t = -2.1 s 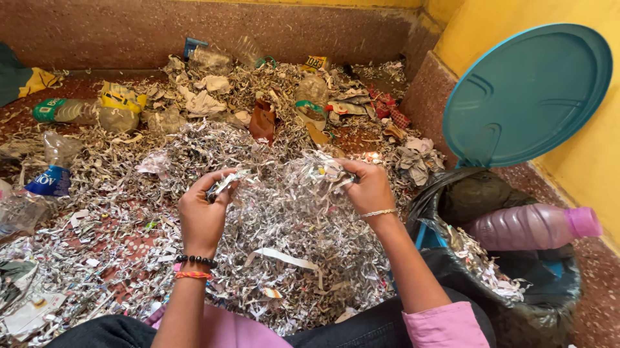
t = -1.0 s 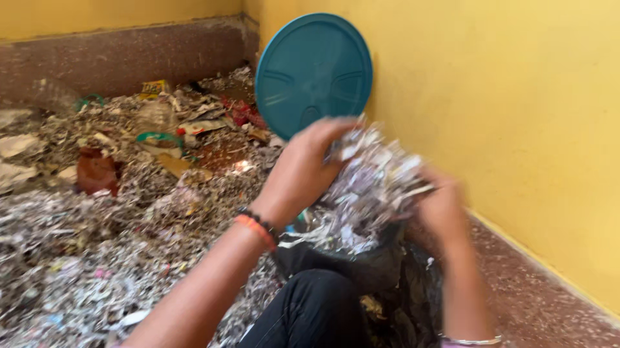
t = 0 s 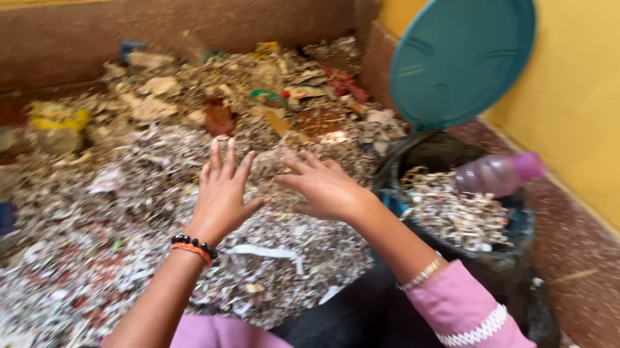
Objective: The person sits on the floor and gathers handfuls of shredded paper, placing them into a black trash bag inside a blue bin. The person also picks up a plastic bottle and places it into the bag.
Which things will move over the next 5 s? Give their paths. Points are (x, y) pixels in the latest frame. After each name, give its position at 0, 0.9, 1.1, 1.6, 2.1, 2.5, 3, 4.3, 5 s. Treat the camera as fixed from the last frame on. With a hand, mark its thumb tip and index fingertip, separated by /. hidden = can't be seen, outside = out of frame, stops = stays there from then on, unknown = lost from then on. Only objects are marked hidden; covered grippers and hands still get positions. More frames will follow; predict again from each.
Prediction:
handful of shredded paper: hidden (237, 213) (243, 211) (238, 176) (246, 204) (237, 203) (230, 188) (272, 155) (386, 107)
left hand: (268, 203)/(251, 153) (232, 231)/(224, 210) (214, 218)/(216, 202) (206, 184)/(199, 166) (232, 215)/(217, 187) (208, 205)/(216, 191) (184, 186)/(193, 166) (129, 182)/(125, 166) (239, 130)/(249, 103)
right hand: (294, 214)/(277, 178) (261, 226)/(245, 198) (275, 205)/(256, 192) (283, 171)/(270, 149) (266, 221)/(265, 174) (260, 209)/(251, 199) (274, 188)/(257, 168) (302, 146)/(287, 127) (435, 91)/(428, 60)

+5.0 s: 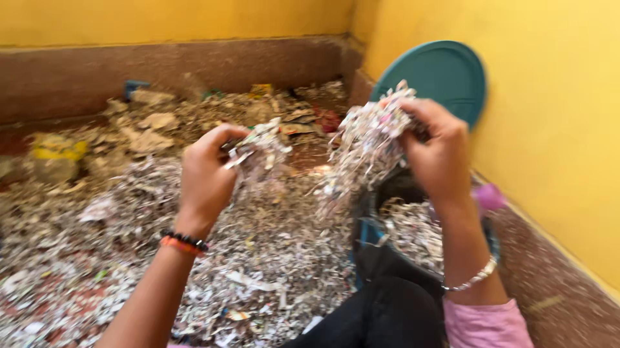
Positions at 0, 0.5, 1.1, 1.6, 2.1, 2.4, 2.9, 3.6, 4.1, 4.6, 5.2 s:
handful of shredded paper: (363, 140) (505, 165) (405, 241) (402, 246) (419, 231) stops
left hand: (238, 157)/(248, 134) (450, 168)/(459, 141) (399, 280)/(383, 207) (396, 283)/(379, 211) (331, 261)/(309, 198) (267, 256)/(245, 203) (252, 286)/(253, 238) (205, 233)/(193, 233) (228, 242)/(218, 229) (264, 307)/(266, 281) (261, 306)/(261, 282)
right hand: (402, 128)/(395, 104) (566, 156)/(562, 137) (414, 283)/(386, 246) (398, 290)/(387, 261) (396, 240)/(381, 203) (294, 247)/(279, 217) (300, 297)/(275, 244) (284, 216)/(289, 191) (281, 228)/(285, 216) (309, 312)/(311, 306) (303, 327)/(299, 321)

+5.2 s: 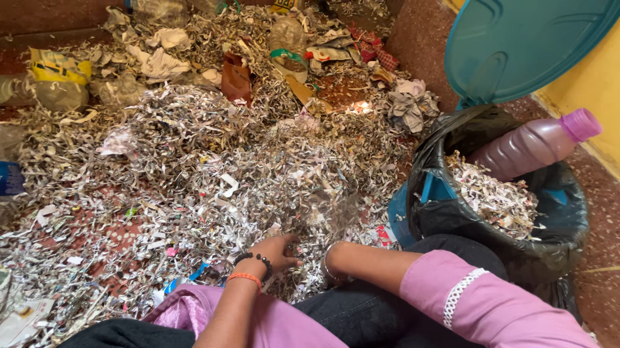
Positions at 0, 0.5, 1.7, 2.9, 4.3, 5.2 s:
left hand: (300, 266)/(297, 240) (301, 258)/(293, 236) (299, 254)/(291, 230) (476, 211)/(501, 187) (298, 215)/(290, 203) (227, 266)/(217, 211)
right hand: (341, 287)/(335, 280) (367, 228)/(366, 211) (356, 221)/(361, 209) (339, 219)/(343, 193) (364, 264)/(368, 256) (300, 287)/(277, 290)

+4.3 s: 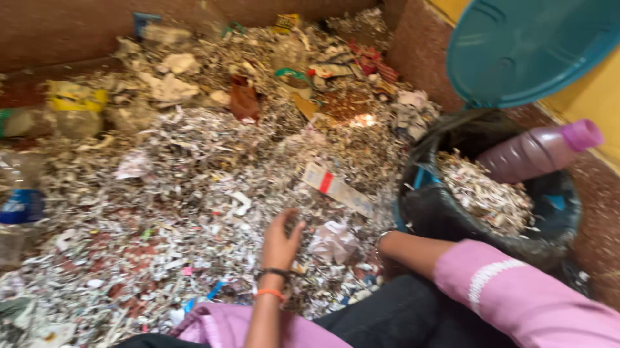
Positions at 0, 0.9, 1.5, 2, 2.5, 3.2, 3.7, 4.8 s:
handful of shredded paper: hidden (260, 261) (261, 210) (244, 215) (251, 201) (259, 201) (263, 199) (282, 159)
crumpled pale pink paper: (333, 242) (333, 242) (349, 218) (335, 242) stops
left hand: (304, 225)/(296, 213) (238, 278)/(227, 224) (232, 224)/(218, 200) (213, 196)/(205, 190) (212, 178)/(202, 159) (262, 220)/(235, 177) (229, 200)/(231, 187) (222, 176)/(216, 150)
right hand: (374, 272)/(378, 263) (309, 297)/(288, 300) (310, 239)/(293, 224) (292, 285)/(282, 282) (299, 187)/(297, 181) (288, 233)/(275, 182) (300, 196)/(288, 189) (354, 163)/(342, 137)

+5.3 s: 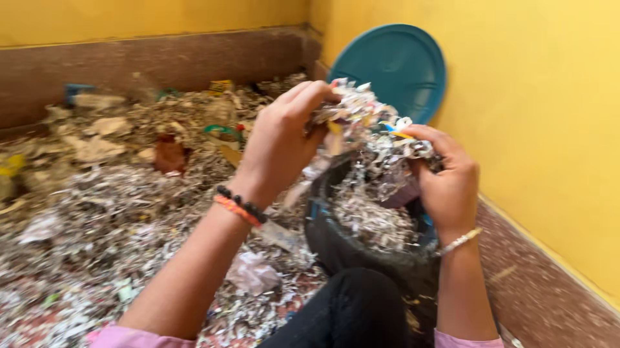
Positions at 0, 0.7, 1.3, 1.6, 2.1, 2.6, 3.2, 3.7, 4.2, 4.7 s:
handful of shredded paper: (373, 130) (364, 214) stops
handful of shredded paper: hidden hidden hidden hidden (183, 254) (177, 226) (180, 254) (152, 220) (130, 216) (137, 207)
left hand: (325, 124)/(331, 93) (336, 223)/(341, 160) (204, 250)/(185, 170) (179, 274)/(153, 207) (166, 264)/(170, 248) (135, 246)/(136, 228) (154, 264)/(166, 247) (58, 238)/(65, 225) (51, 231)/(58, 218) (73, 233)/(77, 216)
right hand: (407, 154)/(408, 130) (376, 220)/(382, 183) (222, 242)/(201, 182) (189, 273)/(176, 215) (199, 256)/(192, 242) (216, 210)/(209, 199) (200, 258)/(184, 242) (227, 195)/(210, 186) (218, 197)/(189, 187) (223, 196)/(189, 180)

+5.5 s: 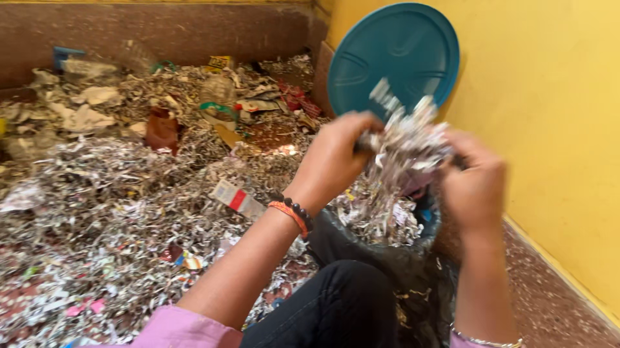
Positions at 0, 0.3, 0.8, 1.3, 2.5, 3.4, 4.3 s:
handful of shredded paper: (407, 145) (365, 202) (379, 210) (367, 205) stops
flattened pink, red and white carton: (242, 202) (242, 202) (242, 202) (242, 202) (212, 201) (194, 222) (194, 218)
left hand: (366, 157)/(374, 134) (348, 230)/(346, 169) (357, 237)/(335, 173) (286, 232)/(260, 172) (176, 208)/(177, 189) (174, 217)/(188, 225) (177, 217)/(177, 211)
right hand: (440, 156)/(431, 128) (364, 223)/(359, 175) (362, 245)/(342, 223) (340, 216)/(331, 195) (212, 216)/(201, 186) (211, 207)/(200, 182) (178, 213)/(184, 188)

